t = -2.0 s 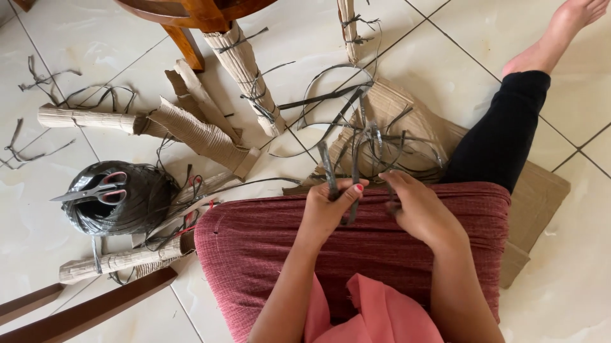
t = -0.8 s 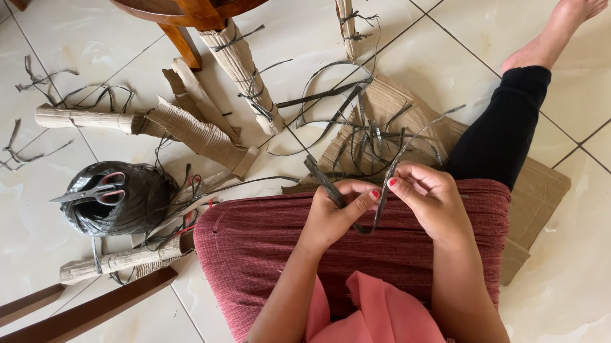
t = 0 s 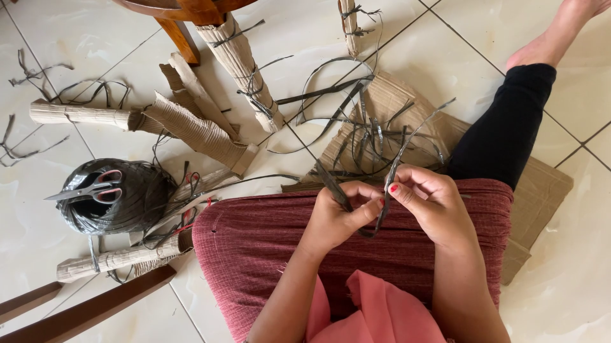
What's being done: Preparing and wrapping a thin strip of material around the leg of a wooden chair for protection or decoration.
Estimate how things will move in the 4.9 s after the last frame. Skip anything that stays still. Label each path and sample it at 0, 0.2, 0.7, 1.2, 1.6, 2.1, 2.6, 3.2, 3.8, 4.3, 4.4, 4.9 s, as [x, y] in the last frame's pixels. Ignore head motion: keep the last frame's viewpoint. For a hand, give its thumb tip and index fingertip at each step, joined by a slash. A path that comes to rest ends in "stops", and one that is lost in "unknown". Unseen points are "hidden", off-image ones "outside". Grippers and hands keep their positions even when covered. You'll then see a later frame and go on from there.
dark grey plastic raffia strip: [383, 210] [383, 210] [380, 207] [384, 208] [379, 191] [382, 192] [388, 203] [382, 201] [388, 203] [385, 206] stops
left hand: [382, 204]/[381, 201] [381, 202]/[381, 201] [378, 201]/[378, 199] [378, 204]/[379, 200] [382, 197]/[376, 192] [385, 197]/[380, 194] [389, 201]/[383, 199] [386, 195]/[381, 189] [387, 196]/[385, 191] [387, 192]/[381, 195] [377, 191]/[381, 194] [377, 198]/[380, 200]
right hand: [390, 186]/[390, 199] [388, 186]/[388, 197] [387, 188]/[387, 198] [385, 191]/[384, 197] [388, 190]/[383, 192] [392, 196]/[387, 196] [398, 193]/[389, 195] [395, 191]/[388, 193] [394, 190]/[389, 195] [385, 196]/[383, 196] [385, 198]/[383, 198] [391, 202]/[388, 209]

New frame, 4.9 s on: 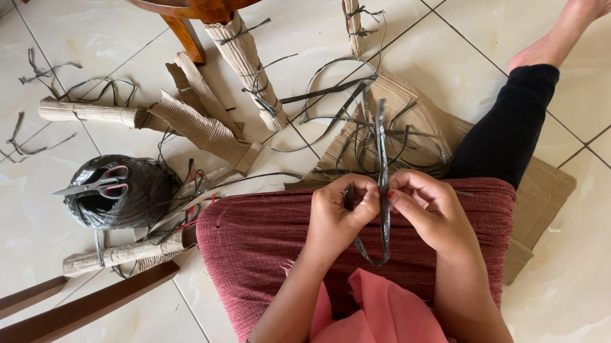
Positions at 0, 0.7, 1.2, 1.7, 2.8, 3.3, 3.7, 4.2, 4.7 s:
dark grey plastic raffia strip: [385, 205] [387, 202] [379, 202] [381, 212] [392, 217] [392, 217] [381, 198] [366, 186] [400, 190]
left hand: [375, 194]/[377, 197] [387, 194]/[381, 185] [378, 183]/[376, 184] [382, 189]/[376, 188] [388, 201]/[388, 197] [389, 200]/[389, 199] [361, 177]/[364, 173] [314, 164]/[323, 161] [370, 217]/[377, 220]
right hand: [389, 199]/[386, 206] [386, 192]/[391, 199] [375, 212]/[380, 214] [387, 232]/[384, 230] [404, 201]/[403, 196] [400, 200]/[399, 197] [411, 211]/[412, 208] [409, 185]/[407, 183] [465, 163]/[451, 162]

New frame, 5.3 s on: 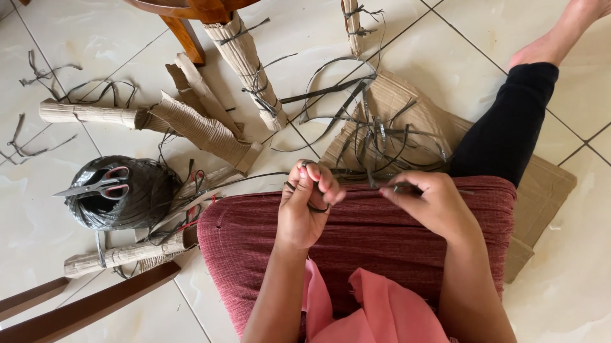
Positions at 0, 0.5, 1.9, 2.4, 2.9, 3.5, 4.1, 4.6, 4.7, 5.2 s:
dark grey plastic raffia strip: [368, 187] [439, 195] hidden hidden hidden hidden hidden hidden hidden hidden
dark grey plastic raffia strip: [335, 118] [335, 118] [335, 118] [328, 138] [306, 129] [417, 198] [442, 214] [430, 208] [432, 211] [429, 217]
left hand: [301, 167]/[313, 177] [358, 208]/[361, 215] [326, 190]/[322, 175] [322, 188]/[320, 192] [323, 146]/[314, 134] [403, 198]/[410, 212] [424, 207]/[422, 209] [419, 212]/[416, 190] [417, 209]/[416, 193] [415, 205]/[416, 193]
right hand: [387, 196]/[388, 192] [443, 165]/[442, 195] [341, 170]/[341, 155] [315, 164]/[317, 161] [324, 157]/[327, 152] [438, 202]/[434, 182] [436, 209]/[431, 198] [422, 207]/[425, 196] [425, 209]/[426, 202] [422, 220]/[428, 204]

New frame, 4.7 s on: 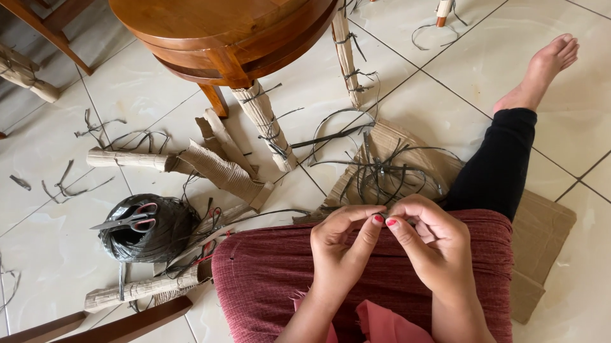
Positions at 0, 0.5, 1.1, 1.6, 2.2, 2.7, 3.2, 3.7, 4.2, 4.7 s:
dark grey plastic raffia strip: [384, 217] [383, 222] [385, 219] [385, 222] [389, 226] [391, 225] [394, 246] [385, 248] [394, 240] [395, 249]
left hand: [382, 223]/[381, 210] [382, 220]/[381, 210] [380, 221]/[380, 211] [381, 222]/[379, 211] [378, 222]/[380, 212] [388, 230]/[385, 212] [385, 230]/[380, 220] [386, 231]/[383, 220] [396, 240]/[386, 212] [382, 224]/[383, 210]
right hand: [390, 224]/[390, 218] [389, 233]/[392, 219] [384, 231]/[391, 222] [386, 234]/[395, 215] [397, 227]/[401, 217] [398, 223]/[404, 213] [403, 233]/[407, 204] [398, 226]/[400, 205] [390, 230]/[394, 207] [391, 225]/[394, 209]

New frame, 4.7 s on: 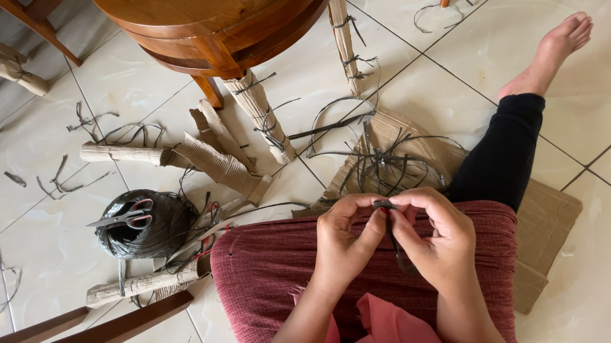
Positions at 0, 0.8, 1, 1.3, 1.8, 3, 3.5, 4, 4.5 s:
dark grey plastic raffia strip: [395, 243] [396, 244] [395, 245] [393, 245] [403, 247] [400, 245] [391, 245] [391, 242] [406, 223]
left hand: [382, 217]/[383, 202] [391, 225]/[387, 216] [387, 223]/[387, 211] [385, 225]/[391, 201] [387, 235]/[385, 221] [389, 222]/[383, 210] [386, 216]/[383, 204] [388, 220]/[379, 213] [403, 236]/[396, 229]
right hand: [392, 218]/[394, 201] [399, 222]/[397, 211] [398, 224]/[399, 214] [397, 227]/[396, 216] [402, 226]/[399, 216] [400, 221]/[402, 213] [398, 222]/[398, 215] [403, 214]/[408, 207] [406, 215]/[411, 207]

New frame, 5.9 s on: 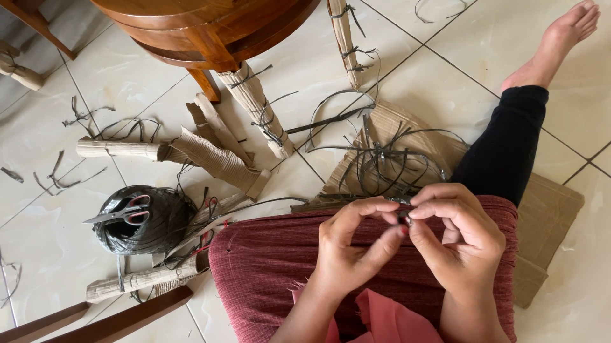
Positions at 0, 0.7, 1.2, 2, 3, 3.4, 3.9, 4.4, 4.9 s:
left hand: [403, 234]/[393, 205] [390, 223]/[380, 204] [386, 219]/[378, 205] [384, 225]/[391, 211] [388, 221]/[375, 205] [384, 222]/[378, 213] [388, 223]/[387, 217] [398, 230]/[392, 224] [399, 233]/[389, 234]
right hand: [406, 222]/[415, 212] [418, 221]/[427, 211] [424, 218]/[431, 206] [422, 221]/[430, 206] [420, 220]/[430, 210] [422, 220]/[431, 209] [411, 230]/[420, 207] [409, 224]/[423, 206] [413, 224]/[429, 211]

